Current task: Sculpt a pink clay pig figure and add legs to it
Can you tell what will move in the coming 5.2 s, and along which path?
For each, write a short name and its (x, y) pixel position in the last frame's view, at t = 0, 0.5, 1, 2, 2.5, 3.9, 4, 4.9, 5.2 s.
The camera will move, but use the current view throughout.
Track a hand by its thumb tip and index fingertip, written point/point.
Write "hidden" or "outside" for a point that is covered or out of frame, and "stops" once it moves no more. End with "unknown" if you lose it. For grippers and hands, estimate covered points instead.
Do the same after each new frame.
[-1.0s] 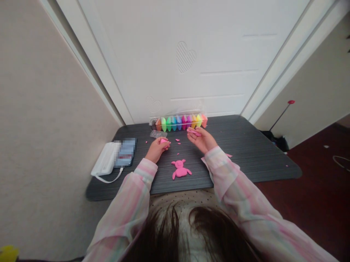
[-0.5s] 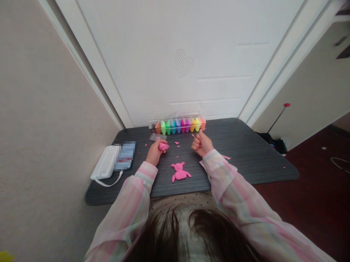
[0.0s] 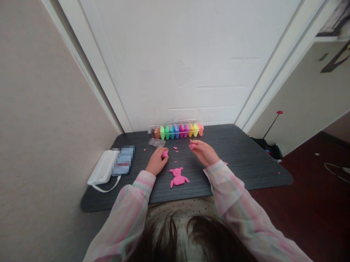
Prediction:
pink clay pig figure: (179, 178) (179, 178) (179, 178) (179, 169) (179, 170) (188, 159) (192, 156) (187, 155) (188, 154)
pink clay leg piece: (192, 147) (201, 168) (201, 166) (198, 171) (199, 167) (157, 171) (160, 169) hidden hidden
left hand: (170, 154)/(169, 149) (173, 169)/(172, 157) (181, 188)/(178, 163) (179, 176)/(175, 153) (178, 168)/(173, 154) (158, 159)/(162, 167) (167, 160)/(170, 164) (179, 151)/(177, 148) (178, 147)/(175, 144)
right hand: (194, 139)/(190, 139) (197, 171)/(200, 169) (200, 168)/(197, 164) (196, 174)/(194, 172) (197, 168)/(191, 163) (186, 167)/(186, 160) (192, 162)/(192, 156) (187, 160)/(188, 154) (186, 158)/(188, 154)

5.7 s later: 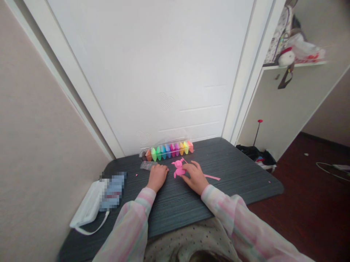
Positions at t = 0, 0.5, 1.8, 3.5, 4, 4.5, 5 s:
pink clay pig figure: (179, 170) (175, 175) stops
pink clay leg piece: hidden hidden (143, 166) (153, 202) (154, 195) (169, 182) (161, 190)
left hand: (170, 170)/(169, 167) (164, 170)/(163, 167) (146, 165)/(150, 168) (122, 191)/(138, 158) (131, 182)/(147, 155) (146, 175)/(157, 154) unknown
right hand: (182, 176)/(180, 172) (176, 180)/(176, 174) (185, 165)/(185, 163) (150, 179)/(156, 156) unknown

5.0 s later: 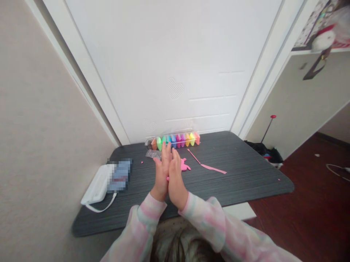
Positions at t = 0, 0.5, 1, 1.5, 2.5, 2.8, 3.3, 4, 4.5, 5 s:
pink clay leg piece: (168, 178) (175, 179) (186, 180) (185, 182) (184, 189) (180, 191) (177, 184) (174, 191) (174, 183) (173, 182)
right hand: (175, 155)/(176, 144) (190, 154)/(186, 149) (186, 184)/(185, 182) (194, 180)/(192, 182) (182, 197)/(182, 185) (181, 216)/(174, 193) (180, 214)/(174, 190) (179, 223)/(173, 193) (178, 220)/(173, 189) (175, 220)/(171, 189)

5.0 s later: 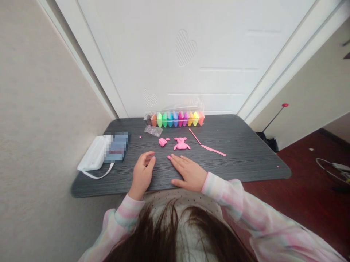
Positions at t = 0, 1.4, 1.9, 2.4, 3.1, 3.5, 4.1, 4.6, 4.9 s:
pink clay leg piece: (170, 158) (163, 156) (159, 161) (163, 163) hidden hidden (158, 178) (154, 186) (164, 171)
left hand: (155, 157)/(155, 154) (154, 158)/(154, 154) (154, 158)/(154, 154) (147, 156)/(149, 154) (142, 157)/(143, 153) (140, 157)/(140, 153) (153, 164)/(155, 159) (155, 185)/(154, 184) (162, 174)/(162, 170)
right hand: (169, 192)/(167, 165) (163, 190)/(161, 166) (161, 190)/(159, 166) (165, 166)/(158, 152) (153, 187)/(149, 166) (151, 186)/(149, 164) (173, 167)/(170, 152) (156, 196)/(156, 186) (171, 177)/(170, 175)

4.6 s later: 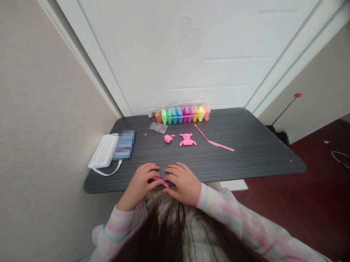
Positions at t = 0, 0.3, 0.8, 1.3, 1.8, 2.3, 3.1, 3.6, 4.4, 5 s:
pink clay leg piece: (162, 182) (171, 168) (190, 158) (188, 160) (186, 153) (183, 152) (183, 148) stops
left hand: (162, 182)/(161, 180) (169, 171)/(168, 166) (179, 150)/(179, 152) (189, 157)/(186, 155) (186, 150)/(183, 150) (178, 137)/(180, 138) (177, 142)/(180, 139) (181, 144)/(186, 141) stops
right hand: (164, 192)/(163, 182) (178, 173)/(177, 171) (188, 165)/(193, 166) (203, 140)/(200, 144) (198, 137)/(195, 139) (190, 154)/(183, 157) (188, 149)/(184, 151) (188, 148)/(184, 150) stops

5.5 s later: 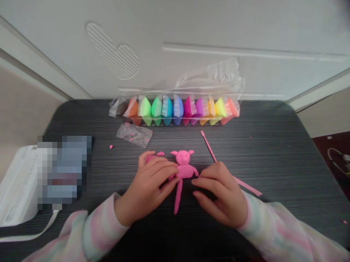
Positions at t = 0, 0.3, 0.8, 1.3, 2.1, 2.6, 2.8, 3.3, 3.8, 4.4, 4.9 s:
pink clay pig figure: (184, 167) (185, 167) (191, 164) (199, 166) (200, 166) (199, 168) (199, 168) (199, 170) (197, 173) (197, 169) (195, 171)
pink clay leg piece: (178, 196) (177, 193) (180, 182) (180, 183) (174, 184) (174, 185) (173, 185) (180, 182) (170, 194) (178, 182) (177, 183)
left hand: (178, 177)/(180, 173) (174, 179)/(176, 176) (179, 185)/(174, 154) (185, 185)/(187, 181) (184, 184)/(186, 180) (185, 183)/(185, 185) (184, 183)/(186, 182) (182, 181)/(187, 186) (184, 181)/(186, 196) (185, 186)/(186, 184) (185, 185)/(182, 190)
right hand: (197, 191)/(192, 183) (200, 175)/(204, 166) (191, 175)/(185, 164) (197, 174)/(192, 166) (191, 175)/(186, 170) (189, 178)/(184, 175) (189, 177)/(184, 176) (190, 180)/(185, 178) (188, 184)/(186, 184) (190, 177)/(183, 175) (185, 182)/(179, 178)

